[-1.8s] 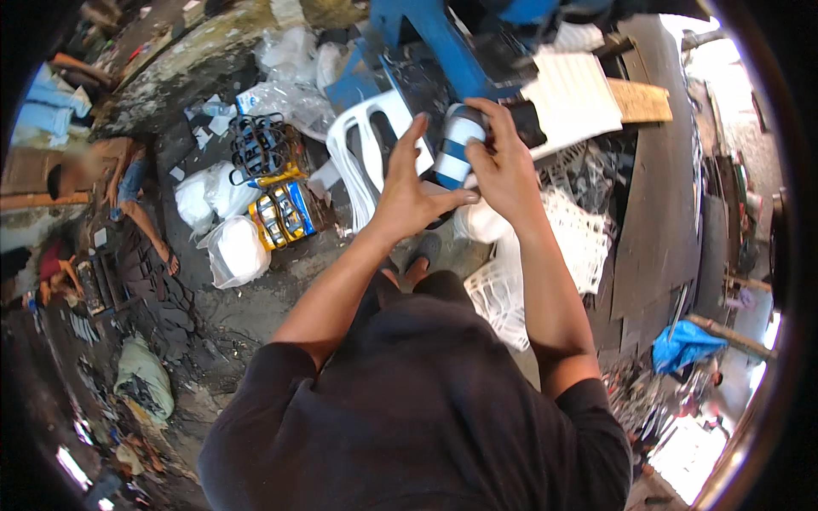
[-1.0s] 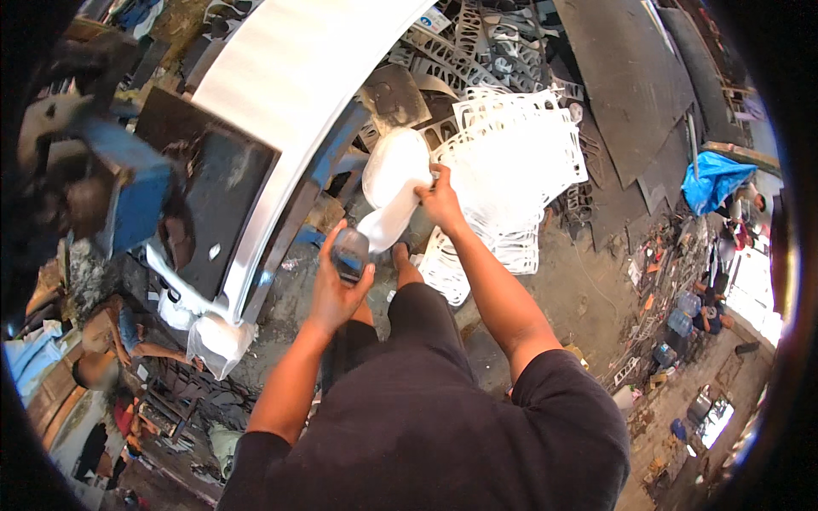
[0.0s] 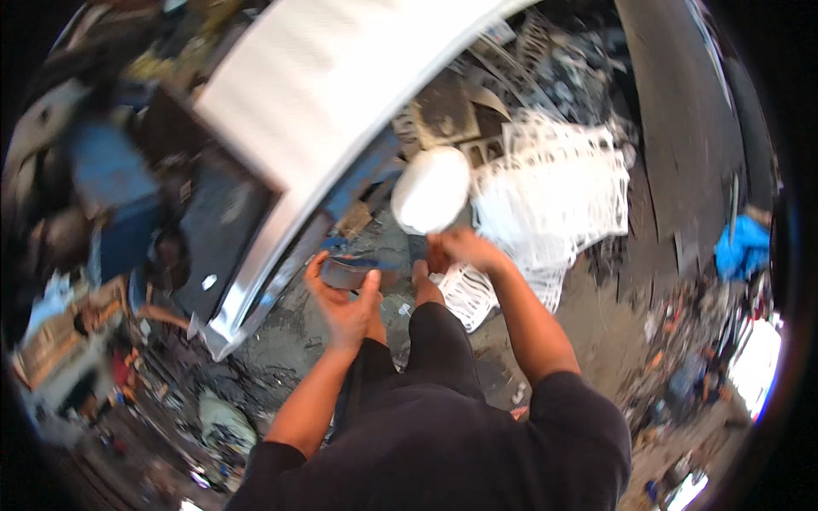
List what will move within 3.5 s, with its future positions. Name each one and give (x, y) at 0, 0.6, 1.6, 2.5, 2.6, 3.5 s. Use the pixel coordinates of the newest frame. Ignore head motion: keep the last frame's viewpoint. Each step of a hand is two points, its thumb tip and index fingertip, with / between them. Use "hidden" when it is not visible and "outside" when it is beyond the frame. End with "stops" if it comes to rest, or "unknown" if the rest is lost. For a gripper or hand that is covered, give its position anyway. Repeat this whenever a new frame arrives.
blue metal sole-shaped cutting die: (348, 272) (321, 296) (196, 253) hidden hidden hidden
long white foam sheet stack with cut-outs: (320, 96) (348, 33) (314, 47) (369, 17) (371, 14) (358, 30)
left hand: (378, 277)/(332, 252) (213, 240)/(218, 228) (209, 265)/(216, 249) (212, 226)/(220, 212) (211, 226)/(215, 215) (162, 201)/(161, 188)
right hand: (435, 232)/(441, 249) (305, 332)/(333, 253) (214, 288)/(200, 261) (311, 199)/(320, 198) (314, 205)/(324, 203) (279, 264)/(280, 254)

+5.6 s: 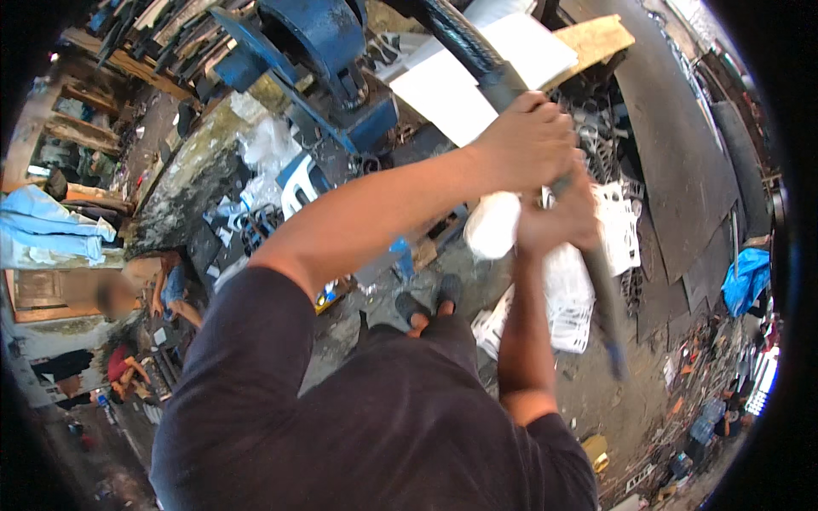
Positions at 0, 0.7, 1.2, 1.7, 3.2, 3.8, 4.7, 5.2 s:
blue metal sole-shaped cutting die: hidden hidden hidden (399, 231) (336, 228) (438, 248) (475, 236) (480, 188)
long white foam sheet stack with cut-outs: (473, 83) (473, 83) (473, 83) (478, 104) (468, 90) (476, 110) stops
white foam insole cut-outs: hidden hidden hidden hidden (335, 229) (445, 220) (501, 217) hidden
left hand: (571, 157)/(560, 150) outside (389, 243)/(363, 229) (376, 249)/(368, 251) (312, 206)/(311, 218) (450, 274)/(431, 221) (491, 252)/(465, 215) (429, 206)/(391, 194)

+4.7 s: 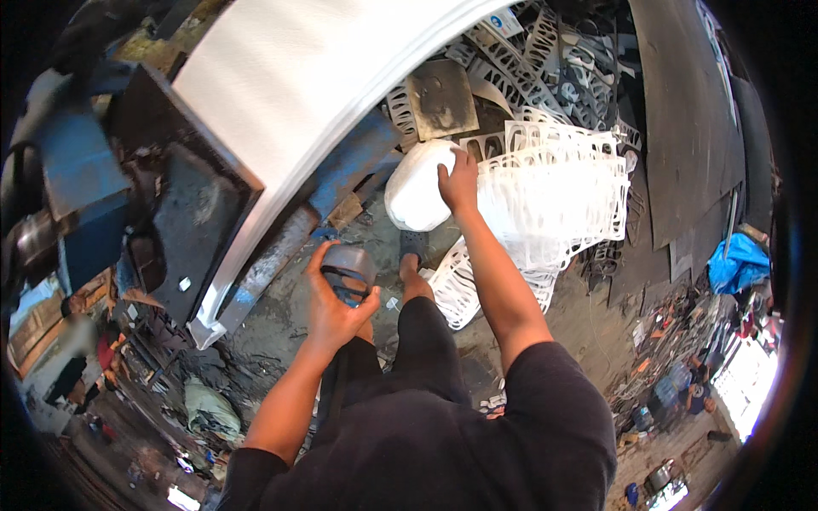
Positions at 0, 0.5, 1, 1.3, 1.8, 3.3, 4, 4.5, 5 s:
blue metal sole-shaped cutting die: (346, 272) (294, 264) (155, 391) (157, 300) (180, 253) (225, 251) (225, 251) (225, 251) hidden
long white foam sheet stack with cut-outs: (300, 77) (300, 77) outside (339, 2) (333, 18) outside (329, 5) (323, 8) outside
left hand: (375, 290)/(326, 243) (208, 324)/(165, 306) (217, 231)/(218, 226) (201, 258)/(206, 254) (202, 268)/(205, 252) (166, 178)/(172, 166) (162, 183)/(169, 169) (153, 197)/(158, 184) (153, 211)/(184, 201)
right hand: (438, 170)/(451, 151) (312, 318)/(325, 244) (176, 398)/(186, 407) (172, 310)/(180, 319) (186, 255)/(191, 268) (249, 268)/(250, 253) (241, 282)/(251, 252) (249, 277)/(263, 253) (264, 241)/(263, 243)

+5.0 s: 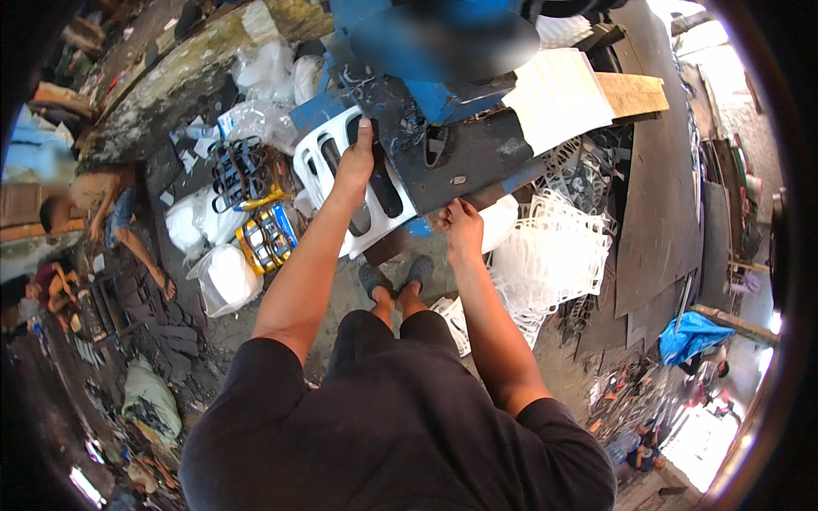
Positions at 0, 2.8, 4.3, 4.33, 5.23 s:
blue metal sole-shaped cutting die: hidden hidden (352, 197) (354, 197) (392, 188)
long white foam sheet stack with cut-outs: (556, 100) (592, 103) (555, 117) (551, 110) (551, 110)
white foam insole cut-outs: hidden hidden (353, 213) (353, 213) (392, 189)
left hand: (364, 126)/(376, 140) (505, 139)/(491, 107) (335, 164)/(358, 167) (330, 164)/(354, 166) (367, 153)/(381, 160)

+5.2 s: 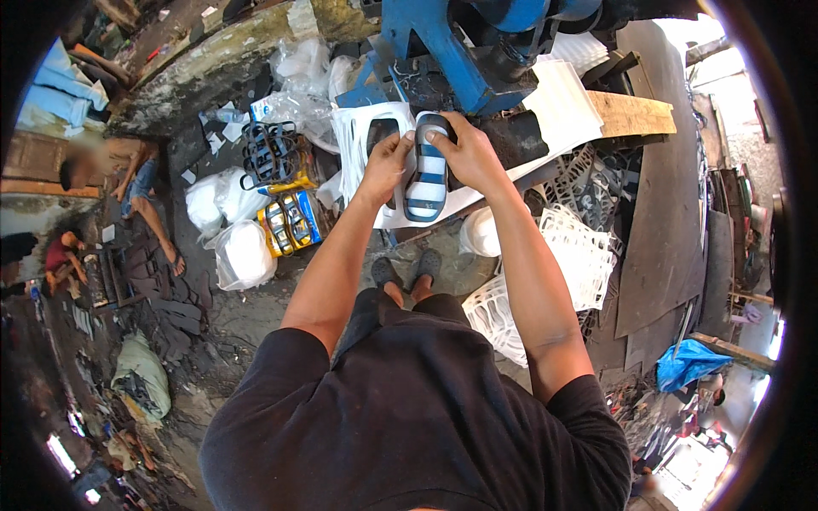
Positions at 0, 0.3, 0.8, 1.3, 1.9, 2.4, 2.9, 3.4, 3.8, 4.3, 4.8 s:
blue metal sole-shaped cutting die: (427, 166) (452, 164) (488, 214) (539, 174) (544, 124) (541, 144) stops
long white foam sheet stack with cut-outs: (560, 109) (565, 119) (547, 123) stops
white foam insole cut-outs: (428, 166) (453, 165) (515, 193) (527, 226) (501, 227) (503, 224) (503, 225) hidden hidden hidden hidden
clear plastic bag of foam insoles: (481, 233) (481, 233) (481, 233) (481, 233) (481, 233) (481, 233) (481, 233) (521, 222) (517, 221) (509, 221) (521, 214)
left hand: (408, 134)/(419, 142) (390, 128)/(357, 125) (496, 241)/(494, 191) (563, 194)/(551, 151) (573, 120)/(572, 93) (508, 251)/(515, 233) (507, 243)/(511, 229) (480, 225)/(477, 218) (480, 222)/(479, 219) (476, 218)/(472, 216) (495, 236)/(500, 227)
right hand: (432, 137)/(442, 121) (470, 136)/(477, 112) (510, 211)/(514, 201) (543, 231)/(551, 223) (512, 223)/(518, 217) (515, 237)/(516, 240) (534, 237)/(539, 237) (487, 223)/(499, 233) (481, 216)/(490, 228) (470, 222)/(479, 230) (492, 231)/(505, 229)

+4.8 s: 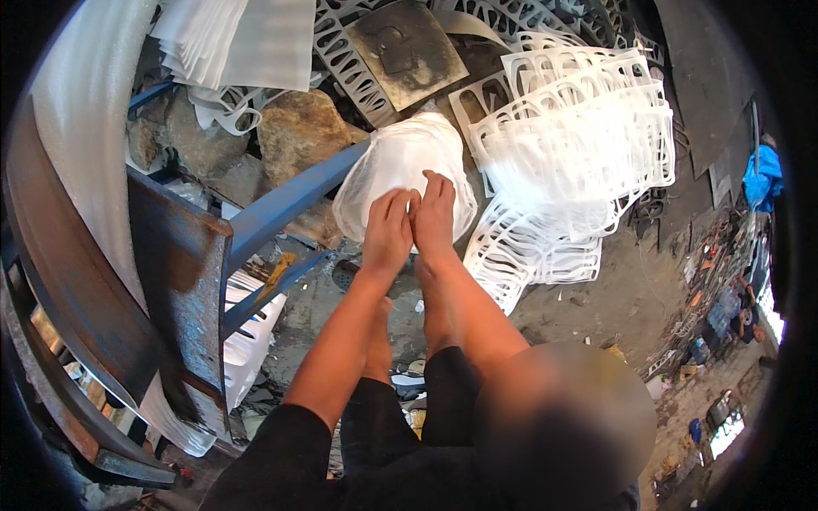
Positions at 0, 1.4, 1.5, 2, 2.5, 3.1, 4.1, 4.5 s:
blue metal sole-shaped cutting die: (77, 268) (77, 268) (77, 268) (77, 268) (77, 268) (77, 268) (134, 466) (131, 384)
clear plastic bag of foam insoles: (406, 176) (406, 179) (405, 177) (407, 175) (410, 173) (392, 219) stops
left hand: (408, 215)/(408, 189) (342, 213)/(330, 207) (346, 201)/(334, 193) (350, 215)/(327, 211) (364, 217)/(345, 214) (263, 473)/(231, 467) (156, 376)/(158, 367) (164, 382)/(160, 373)
right hand: (405, 197)/(429, 170) (464, 178)/(490, 155) (451, 163)/(477, 135) (468, 156)/(486, 134) (474, 168)/(489, 148) unknown

